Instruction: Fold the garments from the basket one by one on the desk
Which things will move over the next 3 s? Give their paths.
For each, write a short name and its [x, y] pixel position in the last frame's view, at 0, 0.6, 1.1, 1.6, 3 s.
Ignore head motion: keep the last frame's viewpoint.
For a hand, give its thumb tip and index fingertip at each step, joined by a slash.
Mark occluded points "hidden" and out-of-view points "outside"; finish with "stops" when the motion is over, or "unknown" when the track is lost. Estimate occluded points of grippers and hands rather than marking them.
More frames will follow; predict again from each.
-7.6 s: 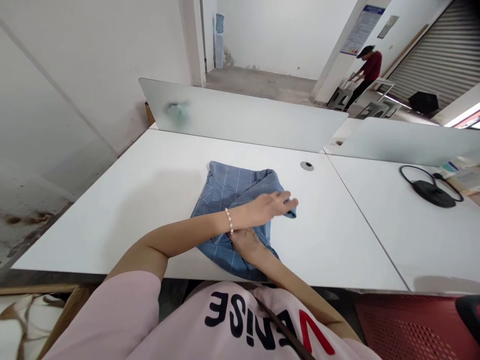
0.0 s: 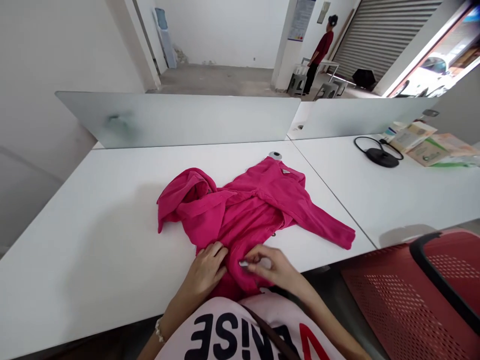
magenta buttoned shirt: [244, 218] [247, 234] [250, 229] [248, 223] [241, 236]
left hand: [219, 262]/[229, 255] [268, 227]/[270, 224] [235, 166]/[237, 163] [135, 199]/[123, 197] [219, 195]/[228, 194]
right hand: [250, 262]/[248, 255] [261, 261]/[272, 278] [303, 248]/[313, 266] [335, 221]/[338, 231] [283, 241]/[281, 242]

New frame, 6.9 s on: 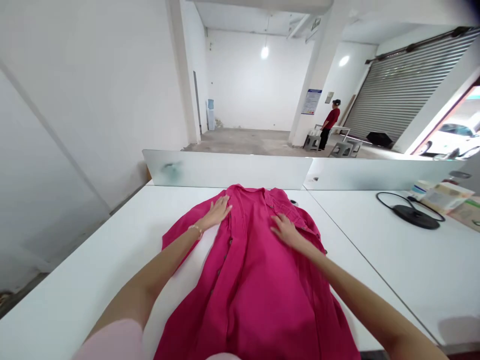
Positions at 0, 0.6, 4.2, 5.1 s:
magenta buttoned shirt: [255, 265] [254, 263] [269, 257] [269, 261]
left hand: [232, 206]/[231, 198] [238, 225]/[235, 216] [263, 197]/[262, 189] [281, 219]/[277, 211]
right hand: [272, 227]/[272, 219] [275, 230]/[273, 222] [304, 333]/[297, 343] [360, 327]/[369, 331]

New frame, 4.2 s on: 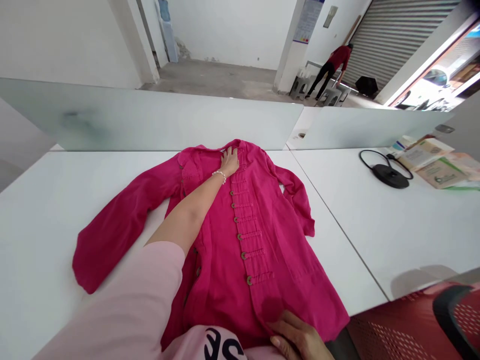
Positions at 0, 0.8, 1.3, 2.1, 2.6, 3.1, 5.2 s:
magenta buttoned shirt: [240, 240] [242, 247] [239, 244] [226, 246] [221, 260] [227, 248] [227, 250]
left hand: [237, 162]/[237, 150] [258, 190]/[254, 179] [257, 192]/[253, 180] [181, 178]/[184, 168] unknown
right hand: [271, 336]/[263, 337] [332, 314]/[336, 305] [355, 326]/[360, 326] outside/[195, 327] [211, 348]/[227, 344] [225, 331]/[234, 338] outside

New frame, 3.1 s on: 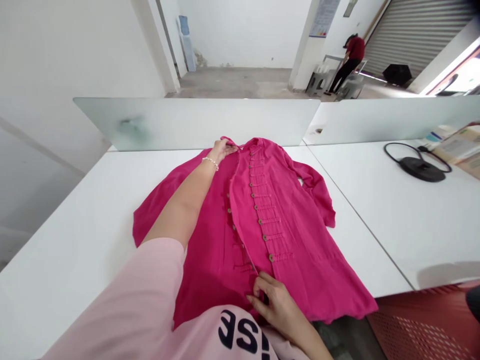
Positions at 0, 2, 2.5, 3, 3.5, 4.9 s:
right hand: [251, 295]/[258, 300] [260, 342]/[253, 331] [314, 336]/[314, 341] [326, 195]/[328, 195] [347, 181]/[344, 183] [307, 155]/[305, 164]

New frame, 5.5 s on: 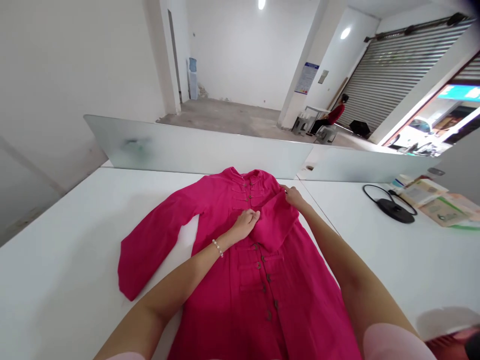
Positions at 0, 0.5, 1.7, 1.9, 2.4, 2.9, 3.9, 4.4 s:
magenta buttoned shirt: [255, 255] [253, 248] [252, 252] [250, 253] [253, 260] [255, 265] [245, 275] [251, 269]
left hand: [260, 213]/[258, 223] [246, 192]/[240, 196] [222, 190]/[222, 185] [213, 194]/[213, 190] [156, 245]/[151, 232] [126, 252]/[123, 245] [161, 251]/[163, 242] [175, 216]/[186, 207]
right hand: [287, 194]/[281, 188] [295, 184]/[295, 185] [259, 193]/[261, 186] [260, 192]/[262, 186] [231, 205]/[234, 195] [220, 209]/[222, 198] [211, 209]/[214, 203] [236, 218]/[235, 206]

